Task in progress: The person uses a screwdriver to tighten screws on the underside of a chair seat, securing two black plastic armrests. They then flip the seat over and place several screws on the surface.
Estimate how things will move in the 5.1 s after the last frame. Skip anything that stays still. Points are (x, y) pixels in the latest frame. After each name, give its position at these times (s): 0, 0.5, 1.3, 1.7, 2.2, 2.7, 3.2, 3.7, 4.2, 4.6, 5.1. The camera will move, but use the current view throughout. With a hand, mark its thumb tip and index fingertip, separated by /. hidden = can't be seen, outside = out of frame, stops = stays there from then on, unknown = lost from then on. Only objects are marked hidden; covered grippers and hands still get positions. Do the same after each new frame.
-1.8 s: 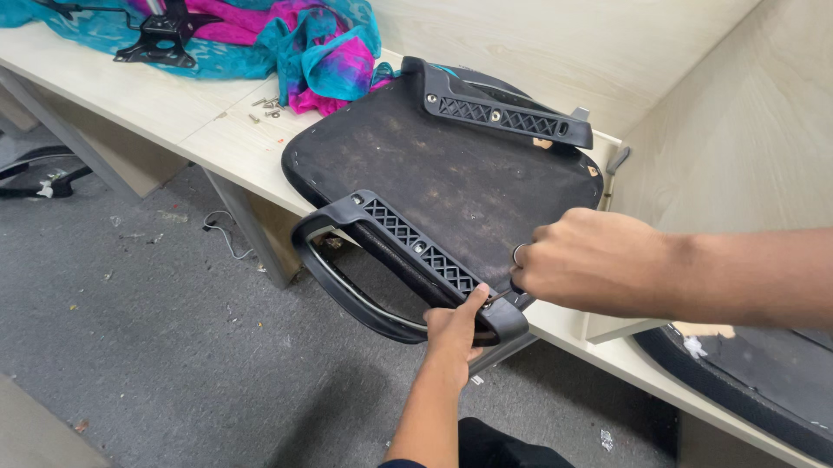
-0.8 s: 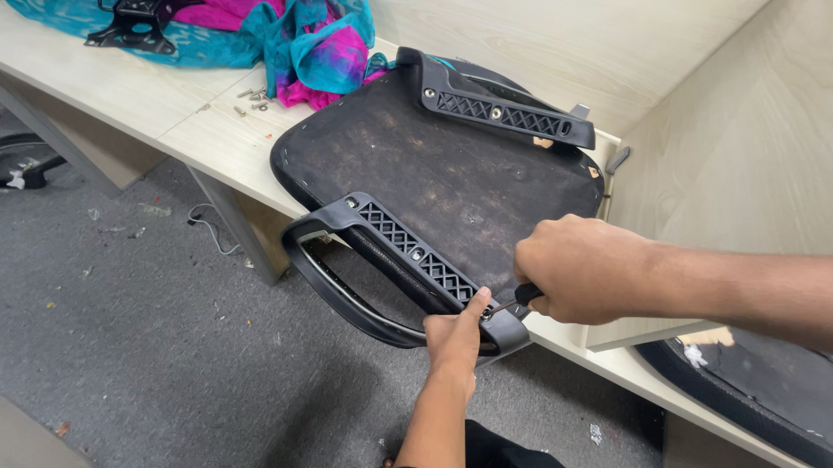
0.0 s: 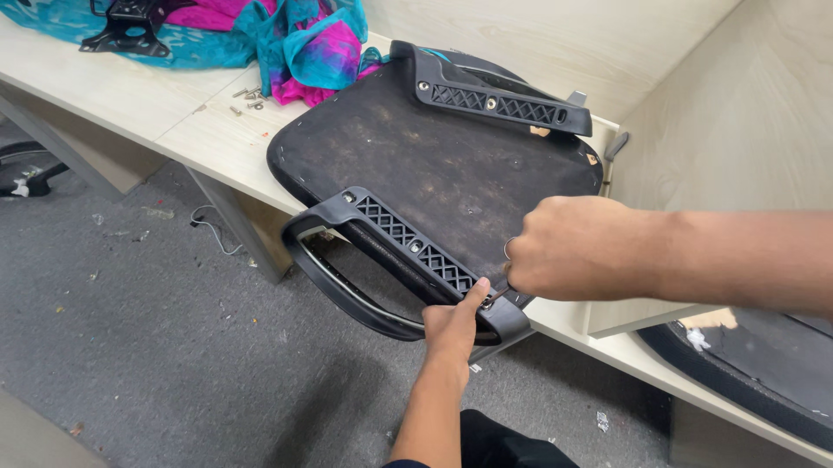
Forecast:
black chair seat: (435, 178) (435, 178) (435, 178) (435, 178) (435, 178) (435, 178) (435, 178) (435, 178) (449, 173) (442, 142) (456, 145)
black plastic armrest: (410, 251) (410, 251) (409, 250) (410, 249) (408, 252) (408, 253) (411, 251) (416, 251) (413, 262) (409, 262) (417, 267)
black-handled screwdriver: (506, 289) (520, 280) (515, 275) (513, 278) (503, 283) (506, 290) (553, 260) (499, 221) (421, 224) (427, 212) (446, 203)
left hand: (486, 283)/(479, 300) (486, 282)/(465, 301) (485, 279)/(453, 307) (484, 281)/(453, 305) (481, 283)/(457, 307) (483, 285)/(487, 308) (482, 280)/(456, 304) (464, 288)/(434, 301) (385, 203)/(359, 236) (365, 189)/(333, 233) (377, 226)/(340, 202)
right hand: (548, 270)/(548, 266) (550, 291)/(567, 272) (561, 265)/(519, 263) (552, 278)/(515, 273) (541, 266)/(508, 271) (543, 278)/(530, 277) (575, 271)/(577, 254) (522, 241)/(527, 221) (413, 278)/(452, 248) (408, 235)/(443, 246) (429, 213)/(440, 238)

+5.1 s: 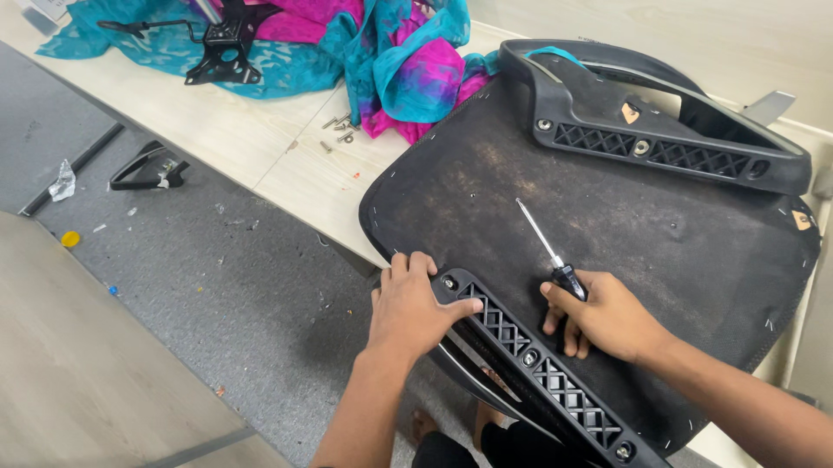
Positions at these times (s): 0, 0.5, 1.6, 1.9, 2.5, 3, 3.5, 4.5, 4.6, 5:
black chair seat: (588, 241) (586, 240) (510, 214) (525, 215) (541, 223) (558, 239) (580, 249) (587, 266) stops
black plastic armrest: (526, 361) (534, 356) (534, 350) (545, 353) (547, 353) (535, 354) (521, 358) (475, 347) stops
black plastic armrest: (642, 143) (642, 143) (642, 143) (642, 143) (642, 143) (643, 133) (645, 144) (730, 203) (723, 215) (707, 227)
black-handled screwdriver: (561, 269) (565, 267) (701, 356) (744, 384) (755, 292) (698, 175) (716, 139) (825, 229) (813, 241) (818, 230)
left hand: (477, 309)/(431, 272) (448, 327)/(433, 264) (395, 228)/(365, 193) (403, 230)/(367, 210) (529, 324)/(490, 363) (524, 307)/(487, 330) (512, 311)/(469, 318) (453, 291)/(452, 310) stops
right hand: (539, 284)/(552, 313) (548, 284)/(558, 310) (660, 353)/(703, 393) (696, 375)/(732, 439) (728, 278)/(746, 301) (686, 190)/(704, 142) (693, 156)/(722, 152) (783, 237)/(803, 249) (781, 252)/(799, 276) (780, 243)/(768, 262)

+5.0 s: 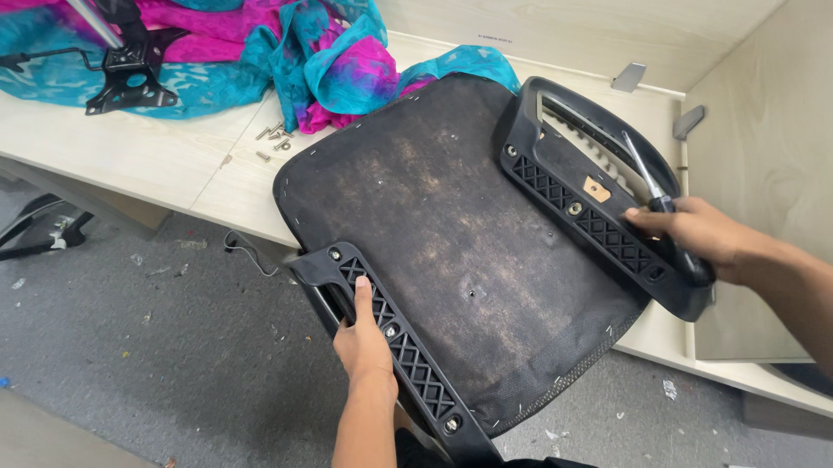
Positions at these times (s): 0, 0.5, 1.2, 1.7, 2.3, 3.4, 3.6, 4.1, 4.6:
black chair seat: (461, 244) (469, 250) (478, 249) (478, 250) (481, 248) (483, 193) (488, 183) (503, 151) (494, 118)
black plastic armrest: (389, 333) (388, 335) (379, 334) (369, 332) (362, 325) (328, 248) (327, 222) (349, 132) (355, 85)
black plastic armrest: (579, 207) (581, 208) (597, 200) (596, 196) (603, 191) (642, 176) (652, 184) (681, 208) (664, 197)
black-handled screwdriver: (660, 202) (629, 194) (631, 183) (644, 179) (683, 184) (713, 185) (729, 199) (748, 232) (725, 230)
left hand: (362, 281)/(367, 300) (363, 284)/(367, 304) (362, 301)/(360, 322) (351, 300)/(358, 324) (347, 294)/(363, 318) (330, 211)/(330, 229) (329, 185)/(332, 209) (357, 101)/(354, 136) (358, 44)/(362, 85)
right hand: (634, 215)/(631, 233) (608, 207)/(617, 219) (614, 196)/(613, 230) (620, 193)/(613, 217) (658, 188)/(646, 205) (693, 181)/(678, 197) (707, 194)/(687, 206) (730, 219)/(709, 230) (710, 212)/(686, 220)

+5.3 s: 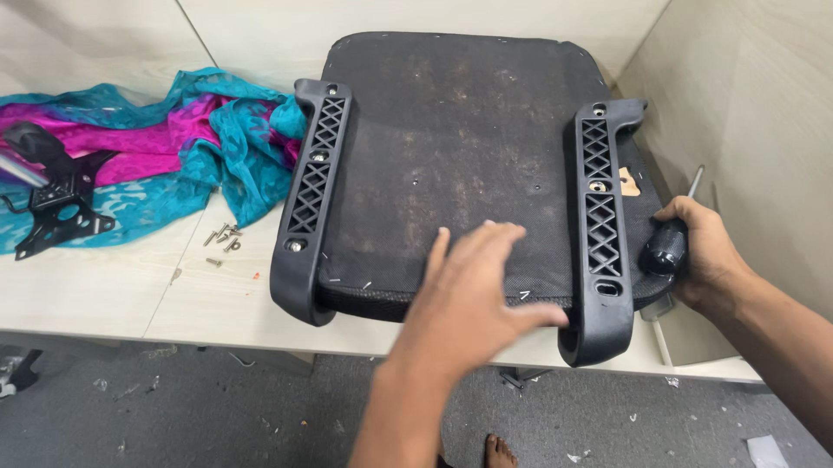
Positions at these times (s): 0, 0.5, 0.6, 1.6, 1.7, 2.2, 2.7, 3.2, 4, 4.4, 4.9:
black chair seat: (458, 169) (459, 175) (452, 179) (453, 180) (452, 181) (452, 185) (457, 186) (456, 187) (455, 178) (455, 180) (454, 186)
black plastic armrest: (599, 194) (612, 194) (612, 193) (623, 184) (622, 186) (625, 197) (633, 201) (630, 203) (624, 196) (621, 200) (613, 200)
black-handled screwdriver: (674, 230) (669, 235) (662, 245) (671, 245) (671, 247) (673, 252) (678, 251) (676, 258) (672, 254) (670, 256) (664, 257)
left hand: (564, 327)/(518, 229) (673, 361)/(583, 259) (681, 347)/(586, 258) (685, 320)/(606, 233) (684, 322)/(606, 235) (690, 339)/(612, 248) (680, 352)/(620, 249) (680, 349)/(622, 255) (677, 345)/(622, 251) (676, 347)/(620, 255) (676, 349)/(612, 259)
right hand: (660, 212)/(635, 221) (649, 222)/(625, 221) (643, 231)/(618, 227) (661, 218)/(625, 229) (658, 214)/(621, 225) (641, 243)/(616, 237) (648, 251)/(618, 232) (651, 235)/(619, 230) (647, 219)/(623, 227) (635, 221)/(617, 234) (617, 226)/(607, 233)

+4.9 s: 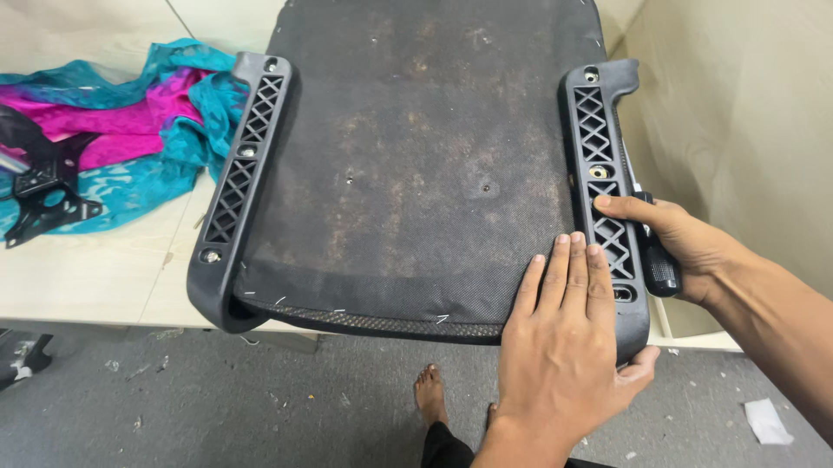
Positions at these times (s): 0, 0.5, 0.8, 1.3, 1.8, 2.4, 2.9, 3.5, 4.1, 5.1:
black chair seat: (423, 162) (412, 156) (420, 156) (453, 158) (429, 149) (486, 135) (486, 137) (470, 127) (478, 135) (432, 131)
black plastic armrest: (245, 160) (245, 160) (245, 160) (245, 160) (258, 143) (313, 129) (316, 130) (336, 146) (341, 156) (354, 162)
black plastic armrest: (600, 177) (590, 176) (581, 172) (602, 174) (620, 159) (696, 146) (695, 147) (675, 123) (639, 92) (639, 92)
black-handled screwdriver: (652, 241) (646, 236) (646, 238) (666, 246) (670, 179) (750, 165) (733, 149) (745, 77) (596, 146) (344, 129)
left hand: (652, 346)/(588, 247) (540, 294)/(533, 241) (380, 226)/(375, 190) (257, 169)/(251, 132) (253, 169)/(261, 177) (314, 149)/(311, 158) (321, 149)/(323, 159) (343, 164)/(345, 172) (313, 140)/(342, 164) (287, 158)/(325, 153)
right hand: (602, 206)/(593, 212) (597, 201)/(588, 214) (595, 206)/(585, 218) (622, 208)/(616, 234) (642, 195)/(636, 222) (715, 180)/(698, 197) (721, 163)/(730, 180) (708, 86)/(736, 75) (569, 155)/(598, 133) (304, 163)/(358, 118)

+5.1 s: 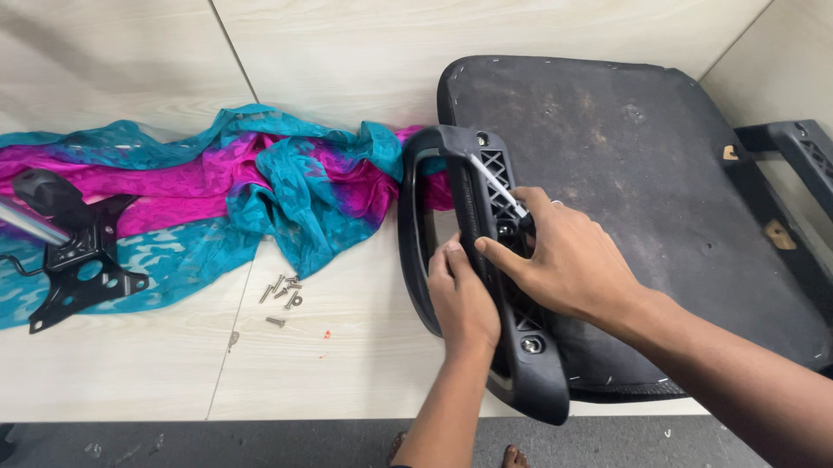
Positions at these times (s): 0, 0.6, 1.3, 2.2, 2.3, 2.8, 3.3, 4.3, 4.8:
black chair seat: (631, 218) (601, 223) (574, 219) (566, 215) (568, 214) (565, 212) (566, 212) (583, 220) (590, 199)
black plastic armrest: (492, 241) (478, 239) (494, 265) (493, 261) (493, 261) (495, 260) (496, 260) (448, 243) (449, 191)
black-handled screwdriver: (521, 214) (492, 181) (497, 183) (501, 176) (501, 176) (503, 173) (505, 173) (455, 161) (457, 162)
silver screw: (275, 321) (275, 321) (275, 321) (273, 314) (283, 307) (284, 302) (280, 301) (566, 159) hidden
left hand: (449, 242)/(470, 233) (431, 257)/(408, 249) (329, 312)/(312, 293) (295, 320)/(272, 317) (304, 315)/(282, 305) (298, 311)/(286, 291) (293, 309)/(282, 289) (577, 188)/(577, 160) (575, 212)/(577, 186)
right hand: (484, 249)/(524, 202) (449, 258)/(518, 190) (465, 249)/(523, 195) (467, 243)/(529, 187) (465, 243)/(529, 187) (468, 243)/(533, 183) (468, 243)/(535, 184) (458, 226)/(473, 199) (455, 217)/(483, 179)

